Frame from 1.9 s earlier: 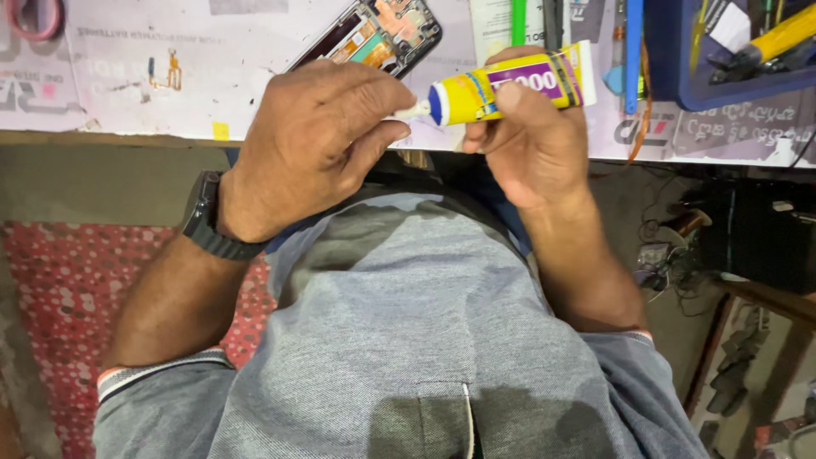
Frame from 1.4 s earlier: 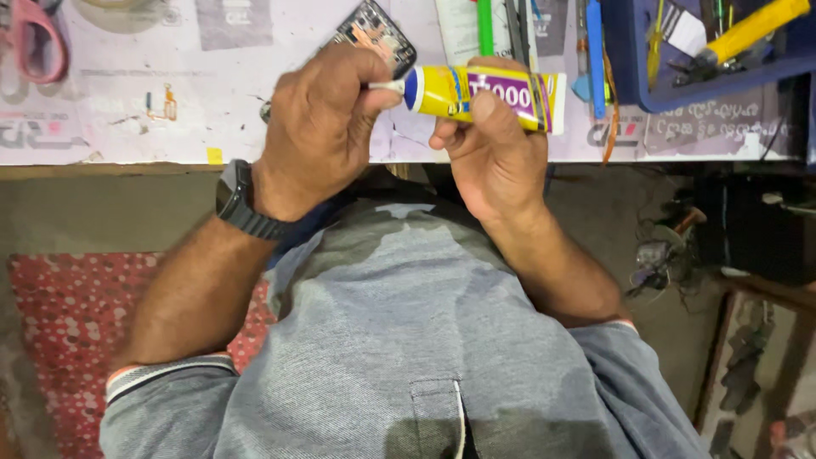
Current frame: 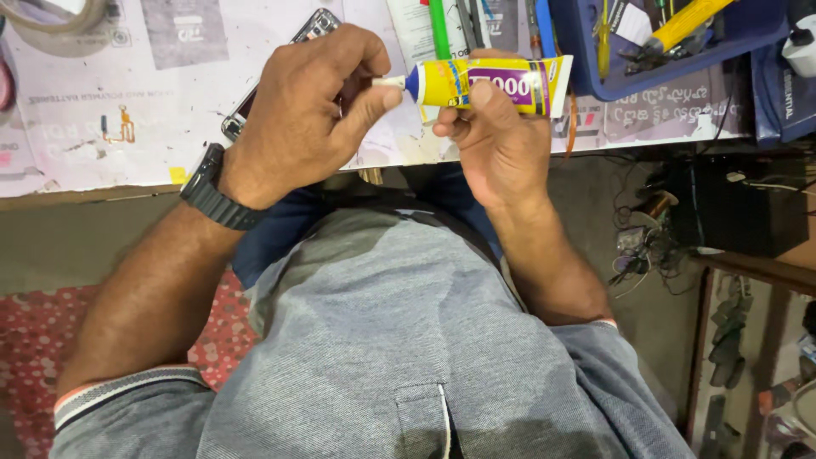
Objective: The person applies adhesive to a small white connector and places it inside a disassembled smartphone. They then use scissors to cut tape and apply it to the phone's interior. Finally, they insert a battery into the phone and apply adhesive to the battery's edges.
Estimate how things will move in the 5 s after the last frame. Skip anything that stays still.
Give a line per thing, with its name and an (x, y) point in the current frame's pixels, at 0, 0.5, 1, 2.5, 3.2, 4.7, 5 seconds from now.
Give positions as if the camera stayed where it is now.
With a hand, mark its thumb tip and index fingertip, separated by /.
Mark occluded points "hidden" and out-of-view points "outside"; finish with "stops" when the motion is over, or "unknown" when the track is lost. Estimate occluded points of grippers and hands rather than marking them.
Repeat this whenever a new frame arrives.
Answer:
yellow T7000 glue tube: (491, 84) (496, 73) (490, 75) (524, 77) (547, 76) (417, 79) (378, 78)
small white glue cap: (389, 82) (403, 71) (407, 69) (414, 80) (397, 90) stops
left hand: (402, 92)/(374, 76) (404, 83)/(402, 65) (409, 76)/(401, 64) (416, 91)/(404, 83) (287, 61)/(323, 31) (248, 129)/(252, 124) (251, 137)/(244, 133)
right hand: (485, 88)/(482, 56) (488, 55)/(481, 25) (485, 70)/(479, 41) (521, 83)/(516, 74) (544, 83)/(537, 77) (404, 92)/(409, 79) (363, 89)/(371, 66)

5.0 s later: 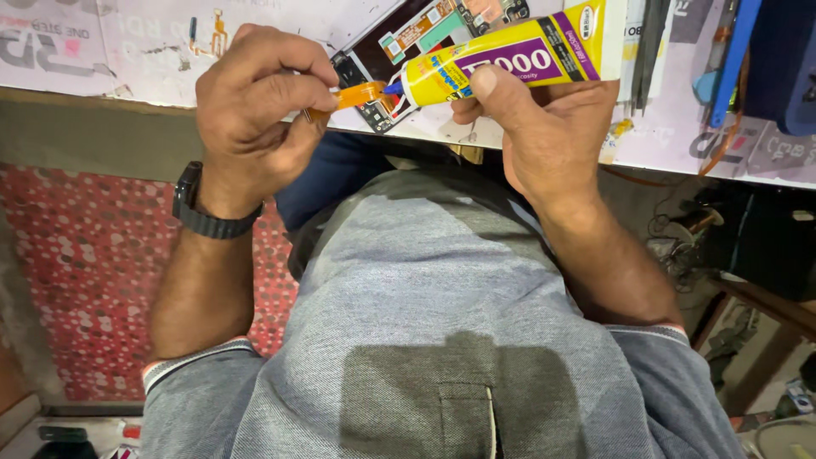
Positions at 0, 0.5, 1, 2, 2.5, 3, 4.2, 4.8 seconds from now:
yellow T7000 glue tube: (507, 61) (522, 66) (503, 67) (683, 83) (693, 100) (694, 105) (626, 120) (605, 109)
small white glue cap: (532, 86) (532, 86) (532, 86) (532, 86) (532, 86) (532, 86) (532, 131) (551, 136)
left hand: (328, 99)/(326, 97) (321, 113)/(317, 115) (324, 115)/(318, 118) (365, 113)/(348, 94) (393, 116)/(404, 86) (380, 77)/(417, 62) (522, 137)/(519, 111) (541, 140)/(532, 126)
right hand: (487, 74)/(500, 43) (497, 80)/(510, 51) (483, 81)/(496, 56) (665, 90)/(663, 72) (675, 107)/(683, 81) (678, 111)/(680, 85) (645, 129)/(616, 102) (632, 114)/(604, 85)

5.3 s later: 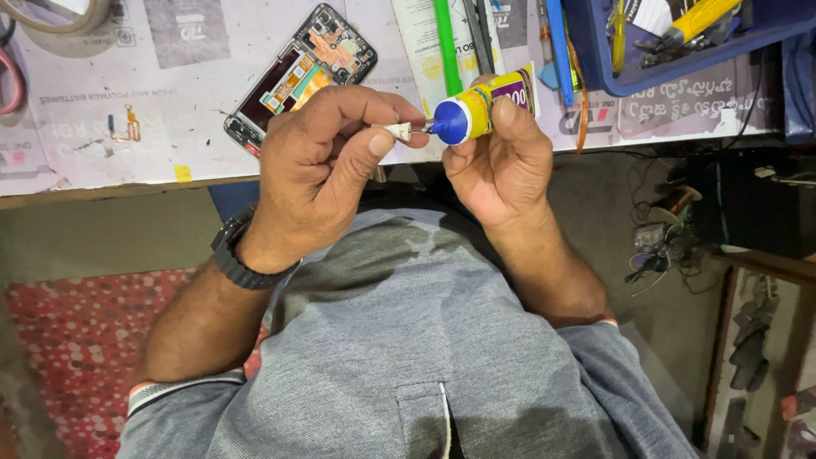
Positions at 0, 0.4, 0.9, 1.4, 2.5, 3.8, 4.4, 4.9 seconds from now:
yellow T7000 glue tube: (487, 107) (483, 106) (512, 108) (485, 110) (486, 113) (525, 143) (506, 134) (648, 13)
small white glue cap: (398, 130) (396, 129) (387, 129) (402, 137) (399, 142) (381, 132) hidden hidden
left hand: (384, 136)/(389, 128) (386, 134)/(390, 126) (379, 127)/(375, 130) (389, 135)/(399, 136) (385, 138)/(395, 138) (371, 117)/(376, 149) (399, 128)/(394, 148) (445, 110)/(453, 65)
right hand: (507, 104)/(482, 94) (504, 104)/(480, 86) (510, 112)/(494, 93) (503, 116)/(471, 98) (502, 121)/(470, 104) (470, 157)/(513, 111) (469, 148)/(491, 106) (577, 57)/(597, 22)

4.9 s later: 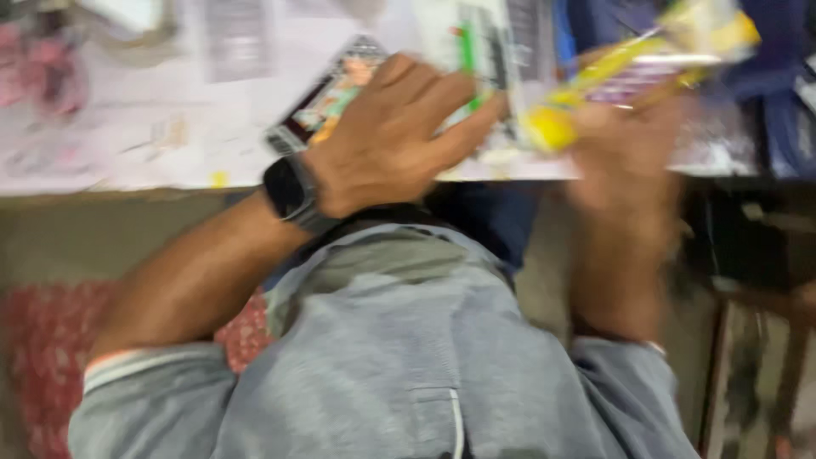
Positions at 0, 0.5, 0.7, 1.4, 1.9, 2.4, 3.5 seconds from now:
roll of clear tape: (125, 20) (125, 20) (125, 20) (125, 20) (198, 51) (196, 55) (204, 16)
left hand: (454, 142)/(463, 105) (219, 31)/(204, 13) (200, 42)/(195, 43) (238, 91)/(236, 90) (239, 94)/(237, 86) (257, 89)/(258, 78) (299, 106)/(292, 105)
right hand: (562, 108)/(577, 81) (600, 78)/(628, 30) (449, 98)/(458, 44) (422, 99)/(431, 41) (483, 162)/(507, 147) (380, 56)/(411, 47) (352, 106)/(345, 73)

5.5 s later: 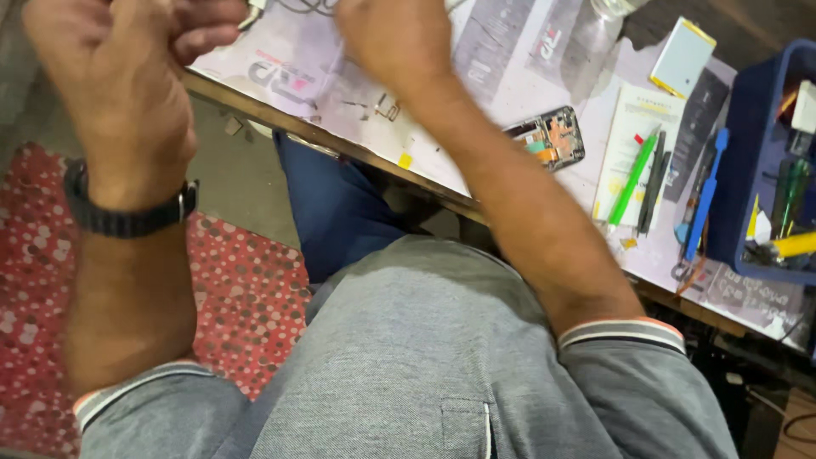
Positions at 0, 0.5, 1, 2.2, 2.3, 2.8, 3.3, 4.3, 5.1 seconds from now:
roll of clear tape: hidden hidden hidden (564, 9) (561, 26) (540, 49) (552, 20) (490, 10) (490, 10)
pink-handled scissors: hidden (676, 148) (526, 207) (519, 194) (554, 211) (614, 99) (484, 135) hidden (546, 37)
small piece of clear tape: hidden hidden hidden hidden hidden hidden (426, 16) outside (509, 94)

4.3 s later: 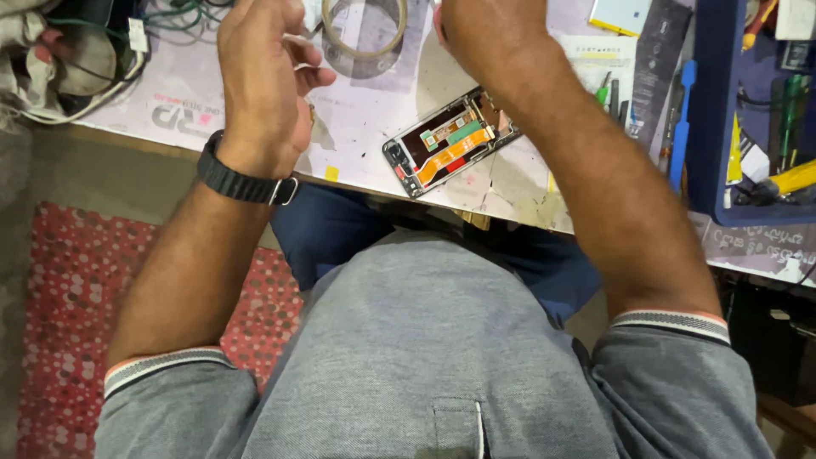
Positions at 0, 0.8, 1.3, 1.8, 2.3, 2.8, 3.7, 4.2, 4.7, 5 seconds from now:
disassembled smartphone: (453, 140) (453, 140) (453, 140) (453, 140) (453, 140) (437, 150) (453, 155) (460, 127) (464, 51) (455, 40)
small piece of clear tape: (310, 15) (443, 99) (442, 104) (457, 133) hidden hidden hidden hidden hidden hidden
left hand: (288, 9)/(296, 20) (418, 94)/(439, 100) (417, 92)/(435, 96) (428, 124)/(455, 137) (388, 208)/(385, 140) (387, 210)/(386, 143) (438, 186)/(444, 108) (452, 168)/(438, 114) (447, 140)/(430, 101) (445, 139)/(427, 99)

